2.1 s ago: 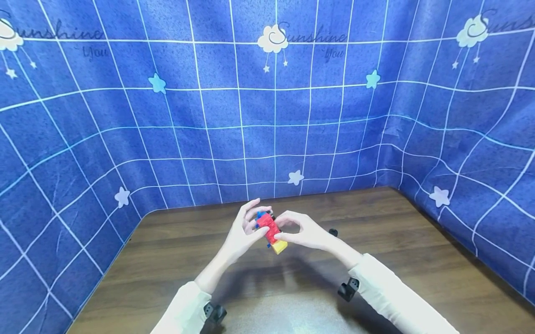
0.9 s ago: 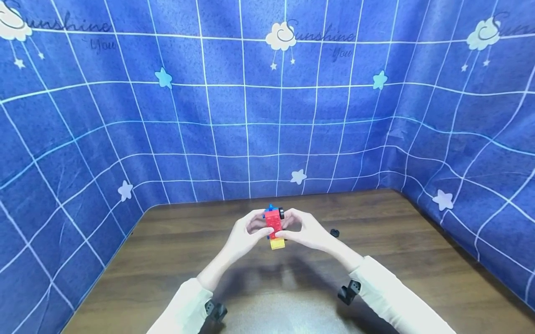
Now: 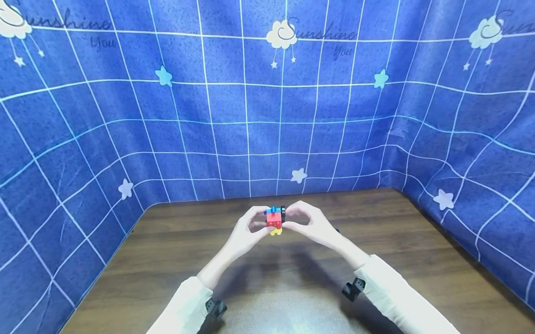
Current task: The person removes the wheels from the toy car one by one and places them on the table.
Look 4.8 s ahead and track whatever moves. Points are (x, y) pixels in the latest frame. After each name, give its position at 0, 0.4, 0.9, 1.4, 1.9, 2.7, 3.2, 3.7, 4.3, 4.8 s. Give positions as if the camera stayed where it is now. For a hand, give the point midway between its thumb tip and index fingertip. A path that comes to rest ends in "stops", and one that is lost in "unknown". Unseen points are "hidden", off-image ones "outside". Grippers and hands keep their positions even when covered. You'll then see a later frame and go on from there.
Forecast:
blue, red and yellow toy car: (274, 220) (276, 219) (278, 219) (280, 212) (272, 216) (270, 218) (274, 218) (271, 220) (267, 221) (263, 222)
small black toy wheel: (283, 213) (285, 215) (284, 216) (283, 216) (282, 217) (282, 222) (285, 219) (283, 218) (282, 221) (278, 225)
small black toy wheel: hidden (279, 207) (279, 206) (284, 199) (274, 200) (268, 203) (268, 204) (267, 206) (262, 204) (261, 205)
left hand: (266, 220) (268, 223) (271, 224) (267, 213) (258, 209) (257, 205) (268, 218) (262, 204) stops
right hand: (279, 219) (282, 214) (280, 213) (282, 211) (277, 217) (275, 221) (276, 219) (277, 218) (274, 222) (270, 227)

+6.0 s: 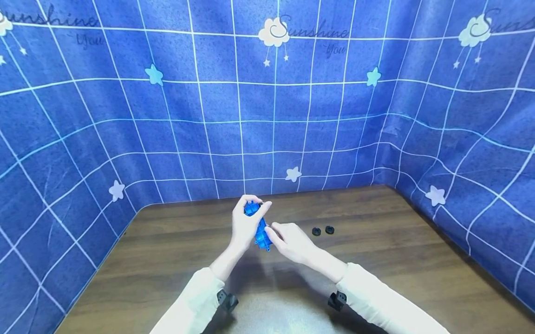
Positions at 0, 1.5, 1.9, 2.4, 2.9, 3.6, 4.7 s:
blue, red and yellow toy car: (259, 226) (264, 209) (266, 211) (265, 216) (265, 220) (255, 214) (253, 225)
small black toy wheel: hidden (272, 195) (275, 200) (275, 205) (275, 210) (264, 202) (263, 212)
left hand: (260, 202) (255, 195) (260, 192) (262, 199) (263, 202) (248, 197) (249, 208)

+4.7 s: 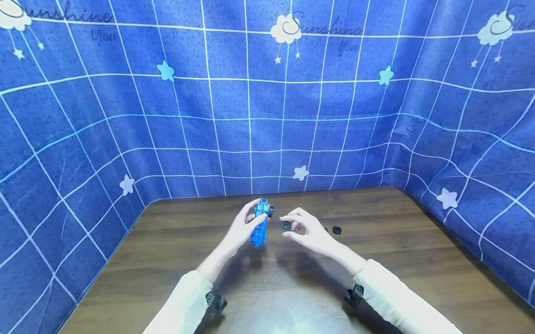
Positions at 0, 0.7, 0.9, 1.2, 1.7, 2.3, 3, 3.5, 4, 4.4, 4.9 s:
blue, red and yellow toy car: (261, 223) (261, 224) (261, 225) (263, 226) (265, 225) (269, 221) (271, 221) stops
small black toy wheel: (286, 225) (295, 225) (300, 223) (307, 222) (321, 221) (335, 220) (346, 221) (350, 224) stops
left hand: (257, 206) (257, 211) (257, 212) (258, 214) (261, 217) stops
right hand: (277, 227) (289, 226) (293, 225) (300, 224) (314, 222) (328, 220) (339, 221) (344, 224) (345, 228) stops

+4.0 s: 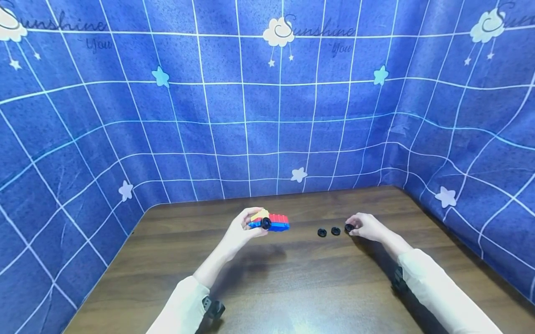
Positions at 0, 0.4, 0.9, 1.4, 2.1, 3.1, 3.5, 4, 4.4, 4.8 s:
right hand: (343, 229) (341, 230) (341, 229) (341, 229) (341, 221) (325, 215) (316, 214) (311, 213) (304, 213) (296, 214)

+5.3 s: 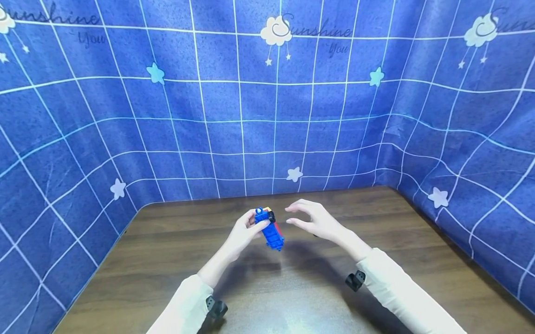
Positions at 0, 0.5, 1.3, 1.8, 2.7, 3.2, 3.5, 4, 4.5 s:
left hand: (262, 219) (264, 218) (264, 214) (261, 209) (266, 209) (266, 213) (264, 208) (269, 209) (268, 213)
right hand: (282, 216) (272, 219) (267, 216) (265, 217) (267, 218) (267, 220) (268, 217) (272, 219) (273, 224)

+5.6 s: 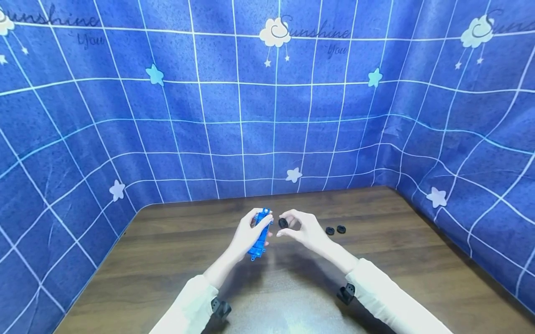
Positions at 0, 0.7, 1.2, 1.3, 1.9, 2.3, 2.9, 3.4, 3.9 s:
small black toy wheel: (283, 223) (289, 224) (293, 221) (295, 222) (304, 220) (313, 219) (323, 218) (333, 220) (341, 221)
left hand: (265, 214) (266, 217) (265, 218) (265, 218) (258, 215) (255, 214) (254, 214) (257, 220) (256, 219)
right hand: (274, 224) (280, 224) (286, 223) (288, 223) (297, 221) (306, 221) (316, 220) (326, 221) (334, 222)

